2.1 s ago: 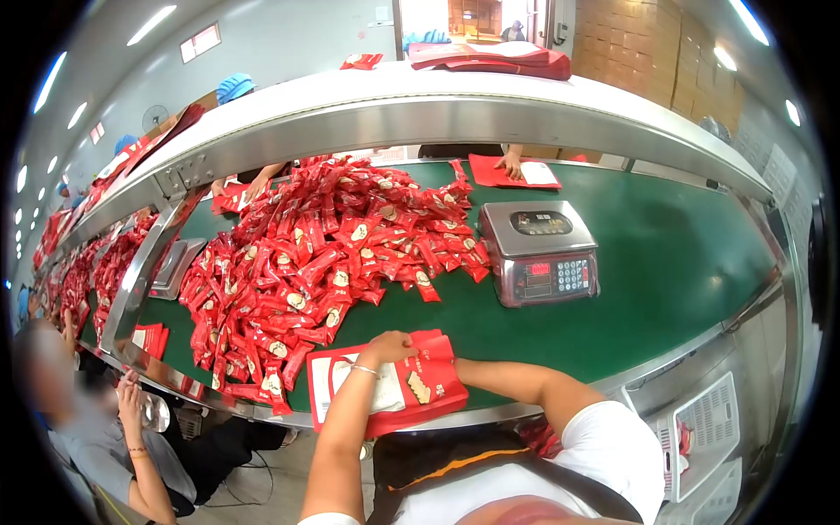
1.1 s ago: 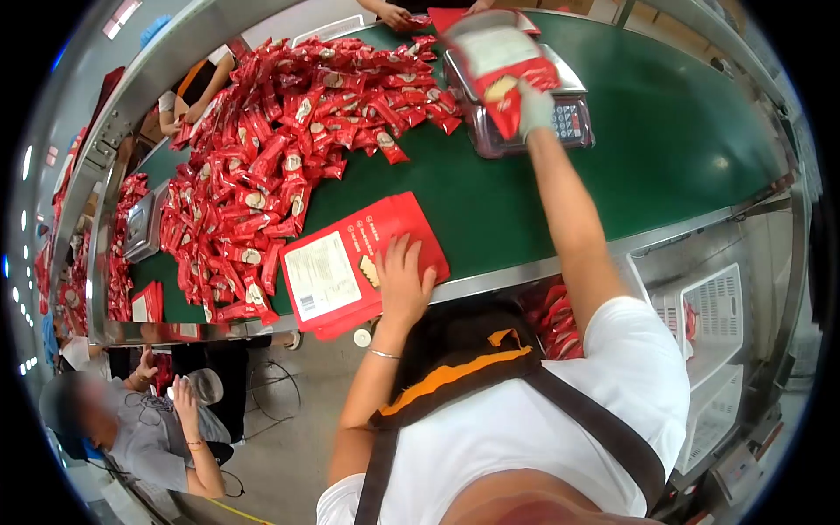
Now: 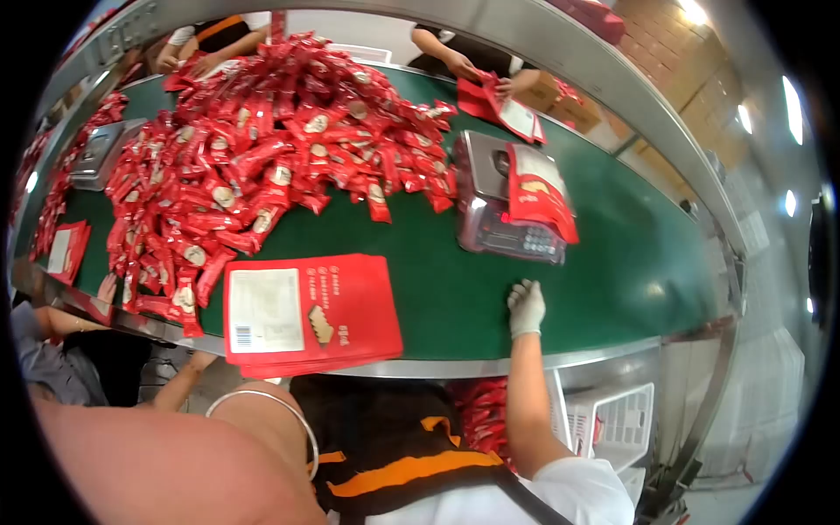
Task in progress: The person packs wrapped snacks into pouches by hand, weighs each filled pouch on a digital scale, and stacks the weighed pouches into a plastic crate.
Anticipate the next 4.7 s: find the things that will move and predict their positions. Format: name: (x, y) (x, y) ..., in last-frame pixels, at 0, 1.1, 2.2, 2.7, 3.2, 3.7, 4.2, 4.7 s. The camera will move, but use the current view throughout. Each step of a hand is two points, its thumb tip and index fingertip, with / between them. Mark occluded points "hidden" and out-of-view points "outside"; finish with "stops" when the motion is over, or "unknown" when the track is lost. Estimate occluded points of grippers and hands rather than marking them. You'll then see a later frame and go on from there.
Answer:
red snack pouch with white label: (538, 192) (540, 190) (520, 455) hidden hidden hidden hidden hidden
right hand: (538, 276)/(524, 275) (570, 218)/(550, 215) (511, 464)/(521, 462) (504, 356)/(499, 347) (278, 119)/(295, 91) (309, 163)/(321, 149) (412, 228)/(416, 218) (368, 165)/(381, 141)

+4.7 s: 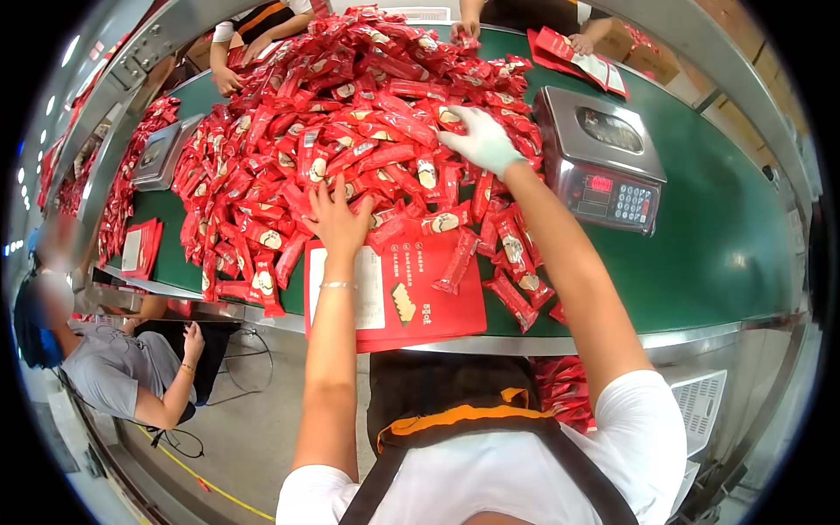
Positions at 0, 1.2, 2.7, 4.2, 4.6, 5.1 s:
red snack pouch with white label: (396, 286) (400, 289) (354, 302) (347, 300) (353, 296) (367, 292)
stack of empty red pouches: (396, 294) (400, 296) (358, 311) stops
handful of red wrapped snacks: hidden hidden (516, 290) (412, 297) hidden hidden
left hand: (371, 196)/(344, 175) (349, 311)/(315, 302) (403, 333)/(406, 309) (382, 296)/(378, 294) (415, 297)/(413, 302) (366, 259)/(364, 258)
right hand: (442, 133)/(453, 106) (444, 270)/(434, 247) (519, 319)/(523, 284) (442, 312)/(419, 291) (388, 309)/(369, 294) (386, 307)/(372, 294)

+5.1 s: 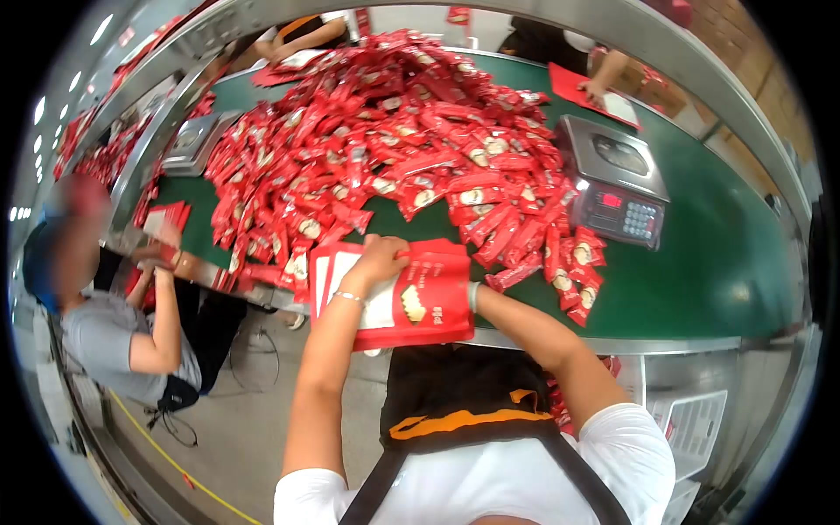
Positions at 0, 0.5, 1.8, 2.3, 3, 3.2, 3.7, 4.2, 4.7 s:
handful of red wrapped snacks: (505, 256) (505, 256) (479, 283) (452, 271) hidden hidden hidden hidden hidden
handful of red wrapped snacks: hidden hidden hidden (520, 253) (520, 253) (520, 253) (515, 245) (469, 293) hidden
left hand: (397, 255)/(395, 255) (385, 276)/(372, 247) (383, 275)/(368, 250) (383, 272)/(362, 249) (384, 277)/(362, 245) (403, 278)/(390, 243) (393, 274)/(378, 244) (392, 278)/(377, 245) (394, 279)/(385, 247)
right hand: (414, 300)/(400, 289) (420, 302)/(409, 292) (493, 300)/(484, 262) (463, 286)/(458, 250) (401, 282)/(390, 270) (403, 289)/(394, 277) (511, 267)/(519, 238) (477, 299)/(461, 269) (417, 297)/(398, 275)

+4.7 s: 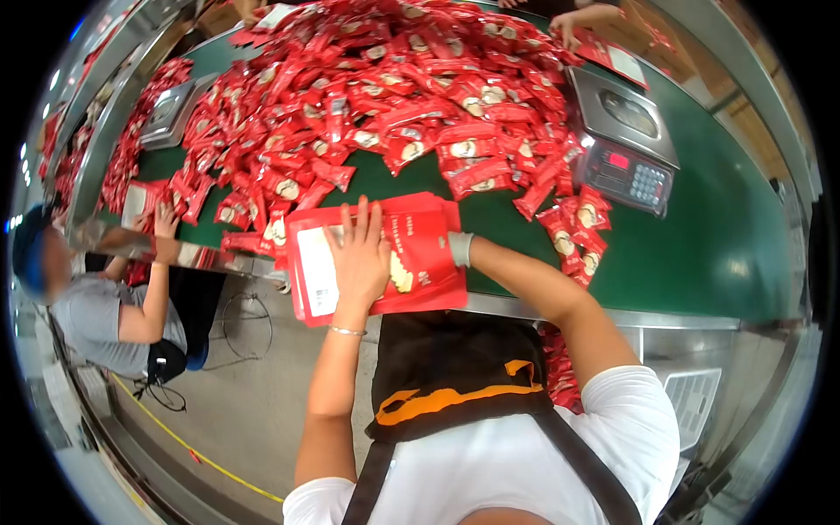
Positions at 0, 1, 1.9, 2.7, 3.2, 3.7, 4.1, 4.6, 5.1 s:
red snack pouch with white label: (378, 257) (376, 261) (367, 253) (639, 133) (650, 145) (650, 145) (662, 136) (655, 433) (632, 425)
left hand: (384, 238)/(374, 203) (384, 237)/(372, 205) (434, 200)/(433, 200) (496, 284)/(495, 250) (498, 285)/(492, 253) (496, 283)/(489, 252) (493, 281)/(488, 251) stops
right hand: (409, 258)/(389, 234) (438, 235)/(436, 234) (382, 251)/(373, 228) (643, 144)/(640, 141) (662, 264)/(649, 262) (665, 234)/(651, 231) (686, 143)/(680, 142) (664, 436)/(666, 438) (640, 432)/(644, 424)

